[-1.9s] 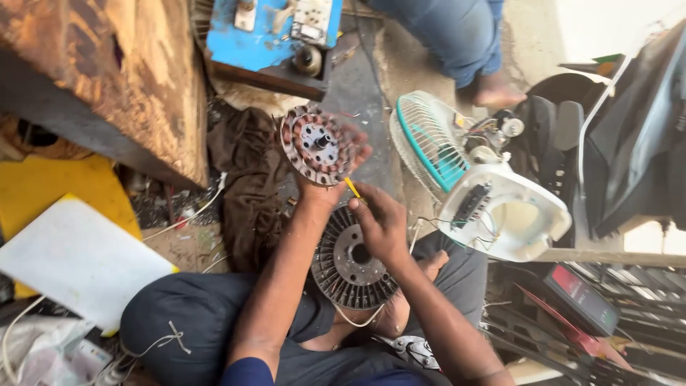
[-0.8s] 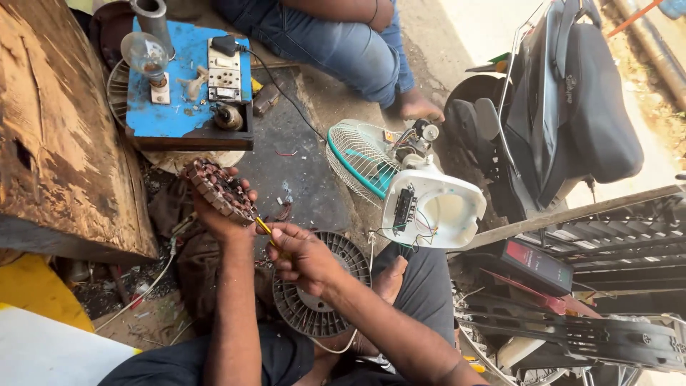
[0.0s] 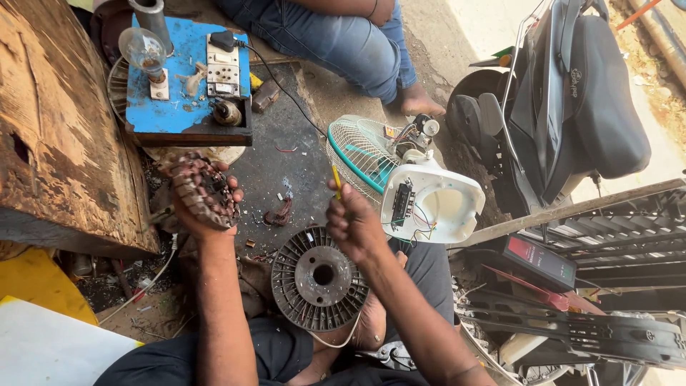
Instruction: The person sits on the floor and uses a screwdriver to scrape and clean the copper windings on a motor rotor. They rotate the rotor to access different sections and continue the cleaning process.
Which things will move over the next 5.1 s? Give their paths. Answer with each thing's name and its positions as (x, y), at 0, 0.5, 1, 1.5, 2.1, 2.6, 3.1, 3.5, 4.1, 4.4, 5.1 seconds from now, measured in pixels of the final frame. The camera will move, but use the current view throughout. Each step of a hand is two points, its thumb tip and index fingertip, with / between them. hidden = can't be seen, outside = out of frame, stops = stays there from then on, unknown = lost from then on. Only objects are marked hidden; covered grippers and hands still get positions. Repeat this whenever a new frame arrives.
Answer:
motor rotor with copper windings: (204, 192) (208, 189) (210, 190) (217, 190) (227, 195) (236, 192) (222, 192) (238, 190) (250, 194) (225, 196) (214, 188)
yellow-handled screwdriver: (337, 179) (264, 229) (253, 228) (251, 221) (265, 228) (275, 221) (260, 207) (266, 204) (282, 222) (285, 255) (269, 197)
left hand: (176, 177)/(200, 158) (186, 188)/(208, 180) (186, 188)/(202, 175) (190, 188)/(205, 174) (196, 191)/(209, 166) (209, 183)/(227, 166) (200, 182)/(223, 168) (220, 177)/(242, 163) (230, 176)/(253, 165) (194, 181)/(223, 165) (190, 182)/(218, 170)
right hand: (343, 189)/(327, 190) (274, 243)/(271, 237) (261, 240)/(257, 236) (257, 235)/(257, 231) (266, 239)/(263, 228) (281, 230)/(278, 229) (255, 228)/(256, 202) (258, 230)/(263, 218) (270, 238)/(273, 241) (271, 261)/(278, 260) (269, 211)/(267, 194)

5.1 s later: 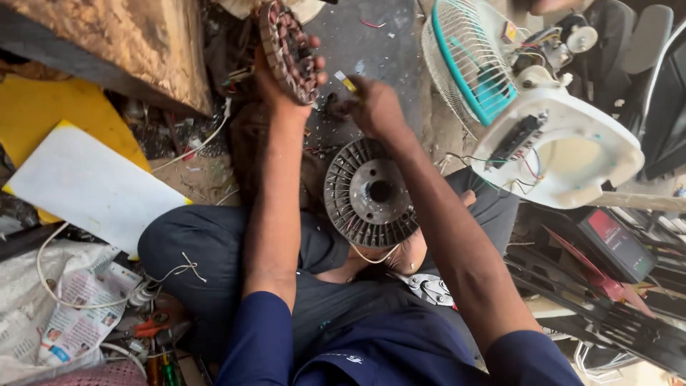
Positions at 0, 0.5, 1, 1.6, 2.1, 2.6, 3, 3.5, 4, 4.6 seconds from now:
motor rotor with copper windings: (287, 54) (284, 57) (296, 64) (297, 63) (313, 66) (325, 73) (314, 61) (327, 58) (339, 64) (340, 68)
yellow-handled screwdriver: (349, 85) (365, 64) (326, 115) (343, 115) (358, 116) (359, 119) (401, 112) (368, 83) (382, 100) (362, 119)
left hand: (260, 37)/(298, 29) (264, 40)/(303, 29) (266, 40)/(303, 39) (269, 44)/(305, 30) (273, 42)/(314, 15) (311, 34)/(339, 26) (287, 43)/(321, 33) (301, 39)/(331, 27) (317, 40)/(353, 30) (322, 48)/(354, 50)
right hand: (345, 103)/(348, 81) (359, 87)/(365, 78) (335, 127)/(332, 111) (348, 128)/(344, 118) (361, 131)/(361, 115) (370, 128)/(368, 118) (392, 137)/(399, 118) (339, 115)/(351, 90) (353, 125)/(364, 120) (351, 139)/(354, 123)

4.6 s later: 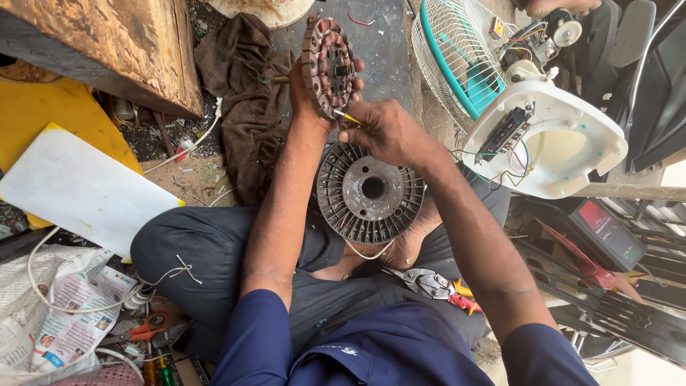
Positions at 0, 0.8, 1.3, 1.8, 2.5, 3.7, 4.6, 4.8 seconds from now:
motor rotor with copper windings: (328, 69) (322, 66) (314, 64) (311, 61) (275, 56) (282, 58) (300, 59) (305, 59)
yellow-handled screwdriver: (350, 119) (344, 122) (358, 107) (363, 76) hidden (360, 59) (333, 120) (342, 108)
left hand: (309, 50)/(342, 51) (299, 42)/(343, 34) (290, 38)/(336, 31) (285, 32)/(321, 26) (247, 34)/(278, 24) (252, 45)/(289, 29) (276, 36)/(319, 27) (276, 50)/(305, 29)
right hand: (340, 139)/(343, 123) (345, 118)/(350, 126) (347, 104)/(350, 108) (345, 81)/(346, 95) (332, 104)/(334, 88) (357, 80)/(365, 54) (341, 135)/(336, 129) (340, 123)/(336, 121)

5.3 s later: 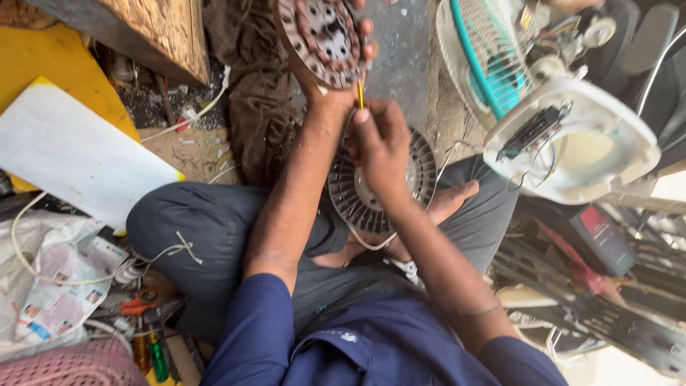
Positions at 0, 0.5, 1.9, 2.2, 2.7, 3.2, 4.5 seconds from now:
motor rotor with copper windings: (319, 32) (330, 43) (338, 42) (322, 37) (335, 41) (336, 47) (323, 41)
yellow-handled screwdriver: (360, 95) (367, 95) (383, 105) (389, 56) (364, 85) (381, 81) (353, 65)
left hand: (292, 12)/outside (304, 20)/(344, 8) (314, 13)/(360, 9) (288, 10)/(341, 7) (314, 13)/(356, 12) (314, 19)/(354, 19) (294, 15)/(325, 16)
right hand: (361, 116)/(359, 114) (368, 110)/(368, 111) (394, 111)/(397, 101) (362, 93)/(370, 54) (352, 107)/(358, 93) (369, 79)/(371, 86) (336, 91)/(353, 71)

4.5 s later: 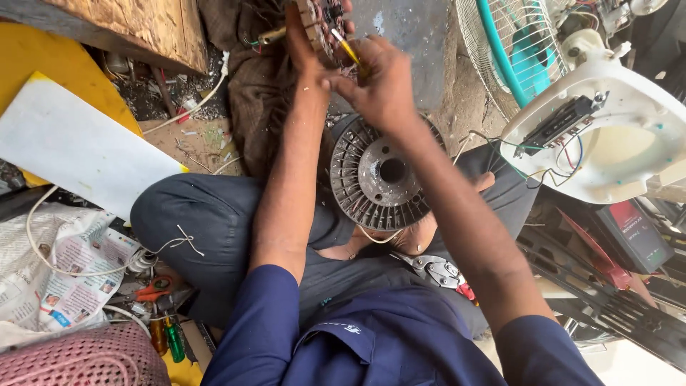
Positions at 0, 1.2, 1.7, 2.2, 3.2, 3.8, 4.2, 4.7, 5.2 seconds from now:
motor rotor with copper windings: (322, 24) (314, 17) (313, 18) (309, 18) (318, 17) (323, 23) (339, 27) (345, 32) (367, 43)
yellow-handled screwdriver: (352, 54) (403, 20) (371, 80) (371, 76) (376, 82) (372, 75) (383, 82) (382, 75) (395, 76)
left hand: outside outside outside outside/(341, 3) (305, 0)/outside outside outside (323, 3)/(368, 3) (356, 3)/(393, 12)
right hand: (333, 83)/(351, 61) (389, 29)/(400, 24) (378, 101)/(378, 75) (383, 97)/(378, 75) (374, 102)/(382, 80) (376, 90)/(376, 79) (385, 100)/(387, 92) (386, 93)/(389, 81) (408, 89)/(411, 80)

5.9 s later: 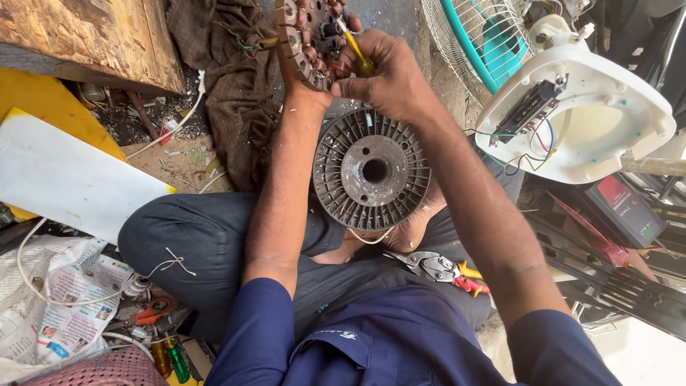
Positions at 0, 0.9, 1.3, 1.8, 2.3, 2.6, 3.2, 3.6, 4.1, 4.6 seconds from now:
motor rotor with copper windings: (314, 39) (281, 36) (250, 29) (282, 18) (265, 26) (265, 21) (271, 31) (273, 32) (250, 27) (265, 32)
yellow-handled screwdriver: (355, 47) (365, 81) (345, 59) (357, 50) (355, 35) (319, 87) (328, 92) (313, 68) (344, 53) (322, 86)
left hand: (291, 9)/(324, 3) (247, 6)/(290, 5) (240, 12)/(273, 2) (242, 2)/(283, 4) (232, 19)/(282, 3) (230, 4)/outside (236, 9)/(284, 2) (241, 9)/(282, 0) (218, 8)/outside (234, 14)/(284, 1)
right hand: (332, 93)/(343, 70) (361, 83)/(360, 84) (339, 70)/(344, 53) (352, 54)/(356, 45) (356, 59)/(355, 24) (329, 112)/(326, 80) (332, 111)/(333, 92) (298, 89)/(306, 92) (341, 61)/(347, 53) (329, 104)/(332, 88)

